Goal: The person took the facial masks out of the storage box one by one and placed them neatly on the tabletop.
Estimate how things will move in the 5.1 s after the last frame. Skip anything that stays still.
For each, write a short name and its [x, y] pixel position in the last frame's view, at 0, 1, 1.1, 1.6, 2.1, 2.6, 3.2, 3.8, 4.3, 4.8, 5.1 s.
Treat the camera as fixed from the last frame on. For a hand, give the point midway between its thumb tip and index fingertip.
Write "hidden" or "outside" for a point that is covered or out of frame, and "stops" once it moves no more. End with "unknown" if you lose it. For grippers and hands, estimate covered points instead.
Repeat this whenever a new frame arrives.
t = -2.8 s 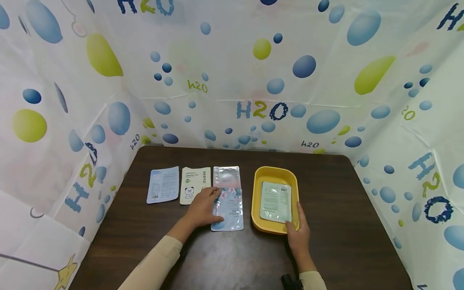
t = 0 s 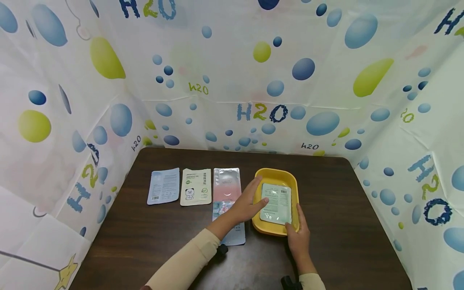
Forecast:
pale green facial mask packet: [276, 205] [276, 205] [276, 205] [278, 204] [277, 205] [277, 206] [279, 209] [278, 207] [270, 193] [250, 187] [232, 186]
left hand: [260, 188] [274, 194] [274, 194] [273, 192] [271, 189] [277, 197] [275, 197] [274, 193] [262, 179] [241, 170] [221, 171]

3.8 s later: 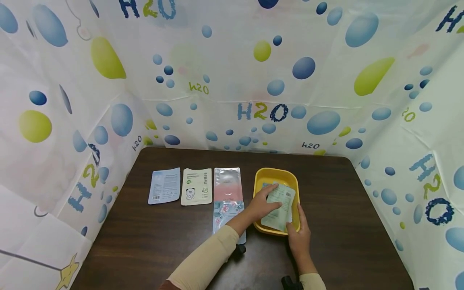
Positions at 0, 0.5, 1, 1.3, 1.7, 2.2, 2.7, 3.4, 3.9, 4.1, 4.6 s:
pale green facial mask packet: [278, 207] [270, 193] [251, 186] [232, 186] [212, 192] [199, 204] [196, 217] stops
left hand: [275, 193] [262, 178] [241, 170] [222, 171] [202, 177] [189, 192] [186, 209] [186, 211] [191, 196] [195, 185] [212, 174]

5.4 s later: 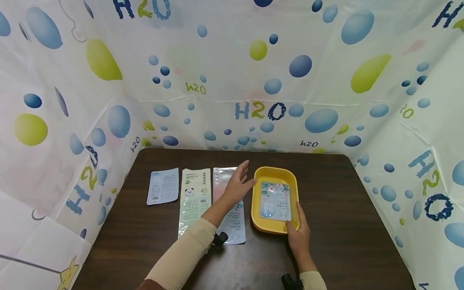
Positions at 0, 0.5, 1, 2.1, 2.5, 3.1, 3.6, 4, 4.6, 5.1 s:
blue floral facial mask packet: [276, 201] [276, 201] [276, 201] [278, 200] [278, 200] [277, 199] [270, 189] [258, 182] [222, 174] [188, 178]
left hand: [247, 169] [264, 180] [270, 188] [272, 188] [272, 190] [270, 188] [257, 175] [243, 168] [206, 159] [172, 163]

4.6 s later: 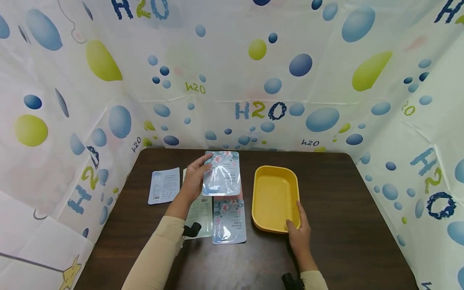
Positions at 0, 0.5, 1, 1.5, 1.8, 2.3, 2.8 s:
blue floral facial mask packet: [222, 173] [189, 178] [166, 194] [158, 214] stops
left hand: [207, 159] [172, 163] [154, 180] [151, 201] [154, 207] stops

